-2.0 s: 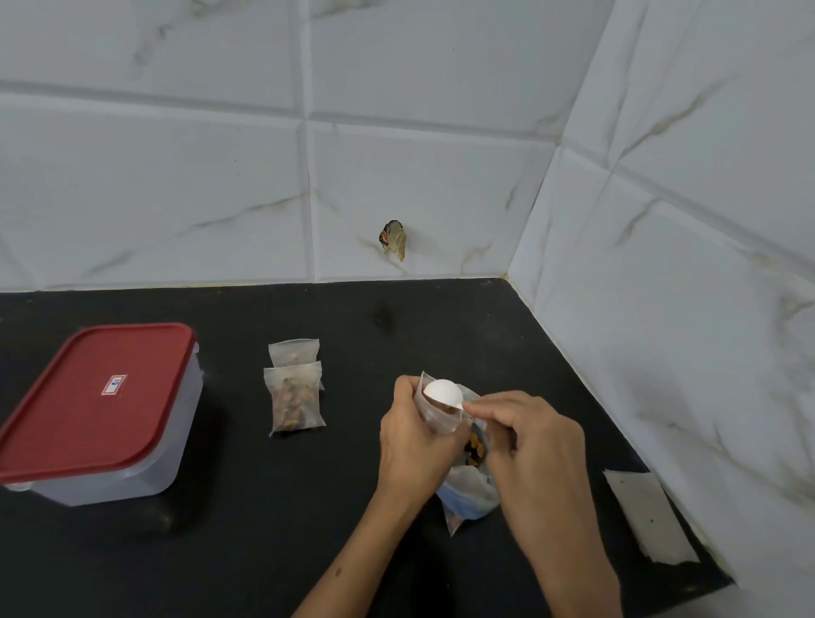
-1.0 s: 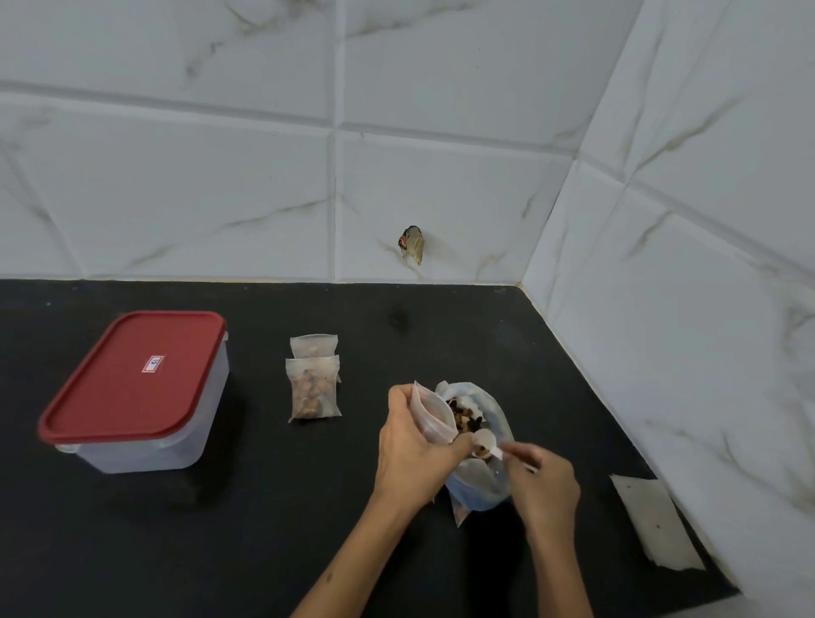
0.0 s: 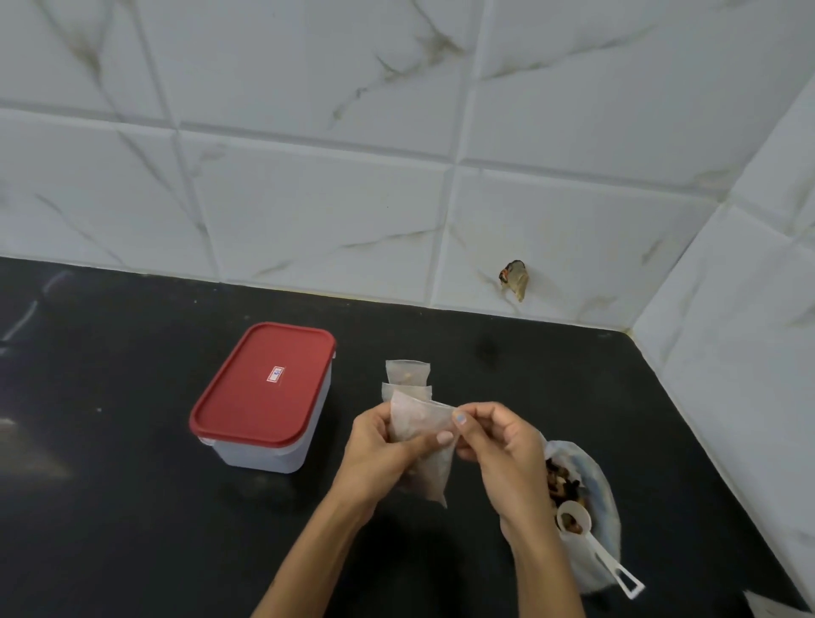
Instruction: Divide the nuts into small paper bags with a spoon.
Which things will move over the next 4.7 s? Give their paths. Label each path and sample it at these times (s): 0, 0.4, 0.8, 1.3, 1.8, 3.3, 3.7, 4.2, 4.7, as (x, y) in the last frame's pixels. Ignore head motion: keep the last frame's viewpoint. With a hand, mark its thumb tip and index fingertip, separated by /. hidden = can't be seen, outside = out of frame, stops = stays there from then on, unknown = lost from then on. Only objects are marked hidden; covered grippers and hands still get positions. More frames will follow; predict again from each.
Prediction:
small translucent paper bag: (424, 446) (392, 427) (370, 435) (371, 433) (379, 423) (395, 464) (397, 459) (399, 445) (395, 445)
left hand: (451, 439)/(438, 416) (411, 406)/(414, 399) (390, 402)/(401, 404) (392, 397)/(397, 400) (393, 389)/(401, 389) (385, 425)/(395, 435) (382, 424)/(395, 430) (378, 412)/(382, 418) (369, 409)/(371, 406)
right hand: (455, 415)/(449, 415) (426, 409)/(419, 402) (405, 404)/(398, 402) (401, 399)/(397, 405) (404, 395)/(397, 391) (409, 437)/(405, 437) (421, 434)/(413, 439) (425, 418)/(423, 415) (427, 413)/(432, 403)

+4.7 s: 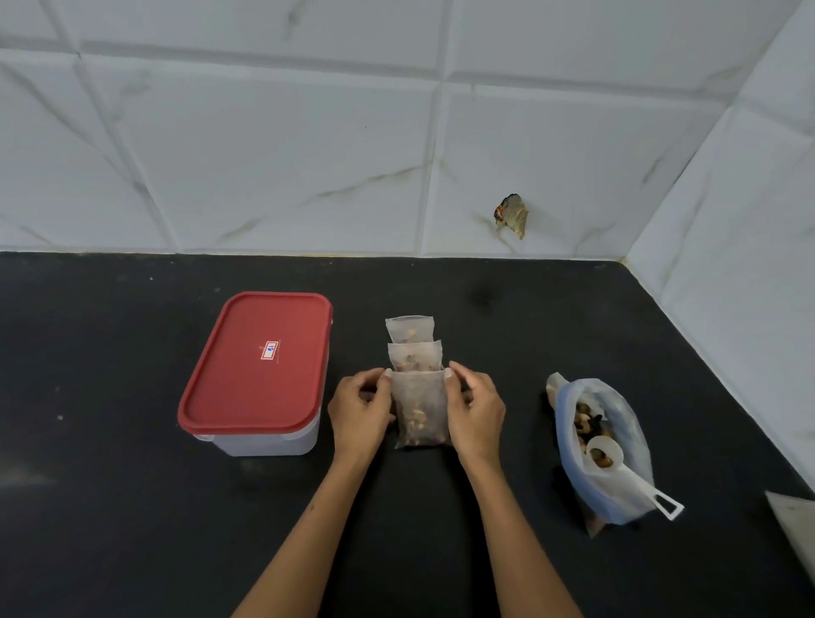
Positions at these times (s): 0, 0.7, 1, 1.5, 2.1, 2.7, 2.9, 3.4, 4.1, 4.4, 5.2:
white plastic measuring spoon: (629, 474) (629, 474) (629, 474) (629, 474) (629, 474) (629, 474) (629, 474) (631, 473) (632, 472) (645, 450) (624, 444)
small translucent paper bag: (796, 525) (796, 525) outside outside (552, 371) (527, 387) (530, 396) (537, 411) (565, 367) (583, 364) (534, 351)
blue-white plastic bag of nuts: (602, 450) (602, 450) (602, 450) (602, 450) (602, 450) (602, 450) (602, 450) (602, 450) (605, 455) (618, 454) (581, 442)
left hand: (385, 373)/(386, 370) (785, 486)/(786, 511) outside outside (625, 426)/(574, 331) (536, 416)/(539, 339) (543, 425)/(553, 348) (560, 425)/(558, 361) (607, 394)/(564, 374) (590, 384)/(588, 374) (563, 373)/(536, 365)
right hand: (449, 370)/(451, 358) outside outside outside (559, 392)/(543, 384) (556, 394)/(554, 386) (549, 404)/(533, 385) (539, 422)/(524, 414) (647, 490)/(647, 479) (649, 477)/(649, 447) (644, 460)/(626, 433)

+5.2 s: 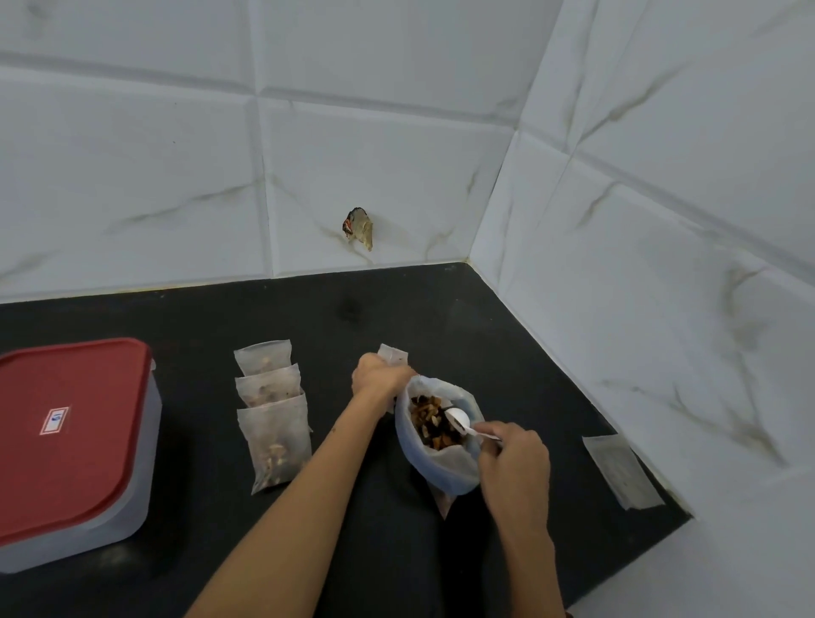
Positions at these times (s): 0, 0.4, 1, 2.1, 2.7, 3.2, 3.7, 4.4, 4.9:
white plastic measuring spoon: (470, 428) (478, 439) (465, 418) (450, 424) (490, 394) (435, 408) (439, 402) (485, 426) (443, 445)
small translucent paper bag: (392, 358) (400, 351) (388, 422) (393, 427) (410, 398) (410, 409) (406, 403) (384, 430) (389, 446)
blue-white plastic bag of nuts: (439, 435) (448, 442) (437, 433) (444, 436) (448, 460) (448, 460) (448, 460) (443, 438) (440, 433)
left hand: (416, 374)/(394, 371) (429, 374)/(419, 363) (436, 414)/(408, 416) (438, 432)/(417, 409) (434, 416)/(406, 389) (439, 419)/(408, 391) (438, 417)/(404, 393) (423, 427)/(382, 414) (420, 440)/(393, 428)
right hand: (486, 438)/(472, 417) (496, 442)/(481, 428) (475, 422)/(473, 402) (466, 437)/(456, 425) (507, 409)/(494, 394) (459, 413)/(443, 394) (456, 421)/(447, 400) (500, 428)/(493, 407) (465, 455)/(433, 436)

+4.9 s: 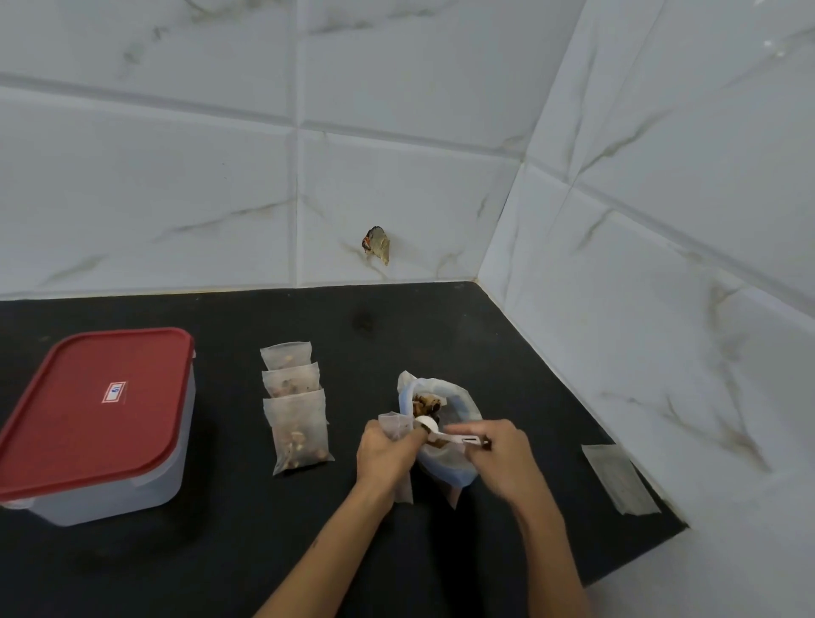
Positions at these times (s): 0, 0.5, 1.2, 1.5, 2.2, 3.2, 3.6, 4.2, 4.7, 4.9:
white plastic measuring spoon: (447, 436) (451, 430) (445, 425) (445, 425) (445, 425) (457, 424) (453, 432) (448, 432) (453, 425) (465, 414)
small translucent paper bag: (397, 440) (394, 438) (395, 439) (396, 439) (390, 433) (393, 441) (400, 438) (400, 442) (396, 441) (393, 417)
blue-white plastic bag of nuts: (444, 429) (444, 428) (441, 424) (442, 424) (436, 424) (435, 424) (438, 424) (437, 430) (439, 432) (429, 443)
left hand: (425, 434)/(401, 424) (420, 433)/(401, 425) (418, 438)/(399, 423) (421, 437)/(402, 423) (429, 421)/(391, 415) (426, 435)/(404, 422) (432, 440)/(414, 417) (427, 448)/(408, 418) (429, 444)/(410, 418) (430, 426)/(396, 407)
right hand: (467, 448)/(438, 429) (489, 453)/(485, 451) (495, 452)/(503, 436) (489, 453)/(483, 450) (465, 408)/(447, 393) (467, 416)/(463, 405) (469, 420)/(466, 424) (462, 437)/(449, 432) (466, 434)/(454, 427) (475, 427)/(464, 416)

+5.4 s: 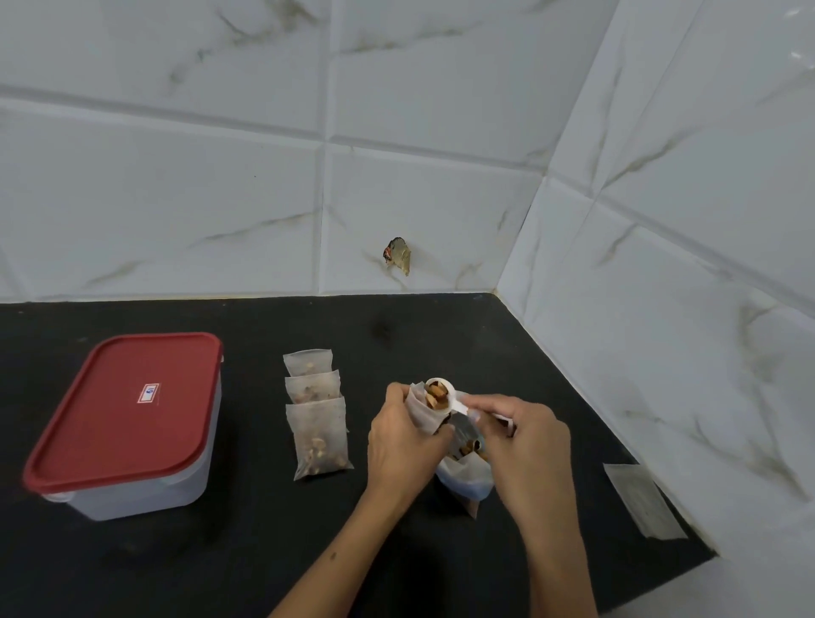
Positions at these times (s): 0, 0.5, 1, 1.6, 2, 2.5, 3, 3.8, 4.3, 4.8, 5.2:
white plastic measuring spoon: (461, 406) (428, 404) (428, 392) (468, 408) (449, 407) (441, 401) (438, 416) (466, 442) (477, 444) (491, 416) (467, 383)
small translucent paper bag: (427, 409) (416, 404) (412, 403) (395, 417) (401, 418) (399, 417) (399, 426) (411, 438) (415, 436) (423, 411) (429, 400)
blue-white plastic bag of nuts: (465, 459) (465, 459) (465, 459) (465, 459) (445, 440) (439, 422) (445, 425) (457, 425) (461, 426) (446, 431) (446, 431)
left hand: (453, 423)/(423, 400) (449, 416)/(421, 391) (443, 412)/(414, 393) (435, 417)/(394, 404) (429, 424)/(406, 407) (423, 421)/(416, 411) (430, 433)/(410, 415) (441, 439)/(431, 422) (445, 442)/(430, 416) (443, 413)/(418, 399) (457, 411)/(426, 388)
right hand: (476, 412)/(459, 392) (443, 423)/(433, 396) (452, 422)/(439, 401) (481, 415)/(477, 394) (463, 421)/(458, 404) (452, 422)/(445, 411) (462, 436)/(441, 429) (476, 438)/(471, 438) (492, 462)/(473, 450) (505, 433)/(488, 424) (479, 408)/(467, 384)

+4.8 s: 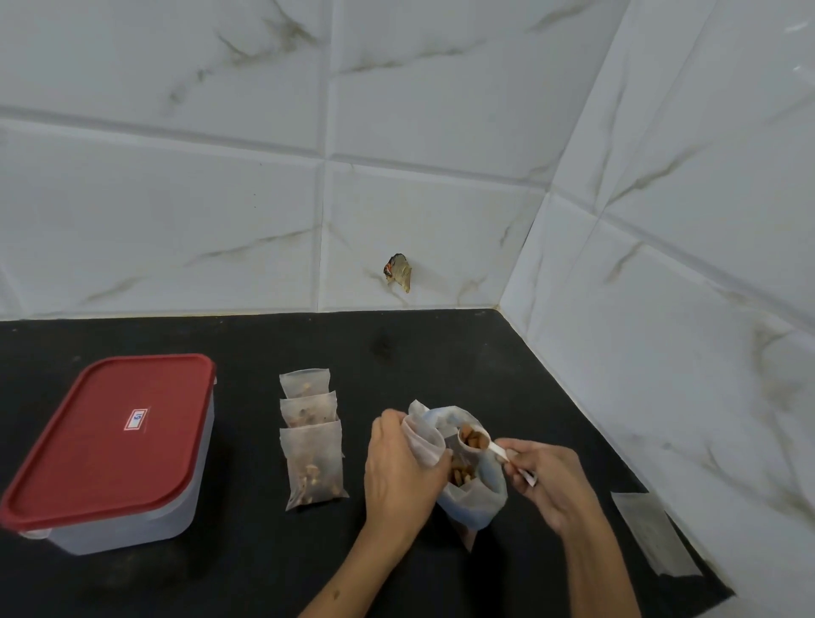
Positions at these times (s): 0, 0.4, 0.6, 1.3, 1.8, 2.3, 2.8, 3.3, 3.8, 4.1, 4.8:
white plastic measuring spoon: (495, 449) (469, 422) (443, 421) (483, 430) (448, 475) stops
small translucent paper bag: (424, 438) (431, 428) (428, 427) (418, 429) (393, 444) (381, 409) (348, 422) (343, 427) (348, 426) (358, 428) (366, 441)
left hand: (446, 440)/(419, 425) (460, 439)/(427, 415) (462, 433)/(426, 416) (461, 447)/(419, 402) (382, 407)/(397, 399) (386, 406)/(393, 396) (349, 397)/(355, 403) (352, 400)/(361, 397) (353, 397)/(360, 400) (362, 399)/(368, 401) (374, 406)/(380, 408)
right hand: (511, 461)/(493, 451) (483, 438)/(471, 412) (450, 456)/(462, 428) (500, 438)/(494, 411) (441, 428)/(443, 419) (414, 393)/(407, 390) (390, 384)/(376, 386) (370, 394)/(361, 390) (371, 399)/(363, 398) (372, 402)/(367, 395) (379, 413)/(374, 406)

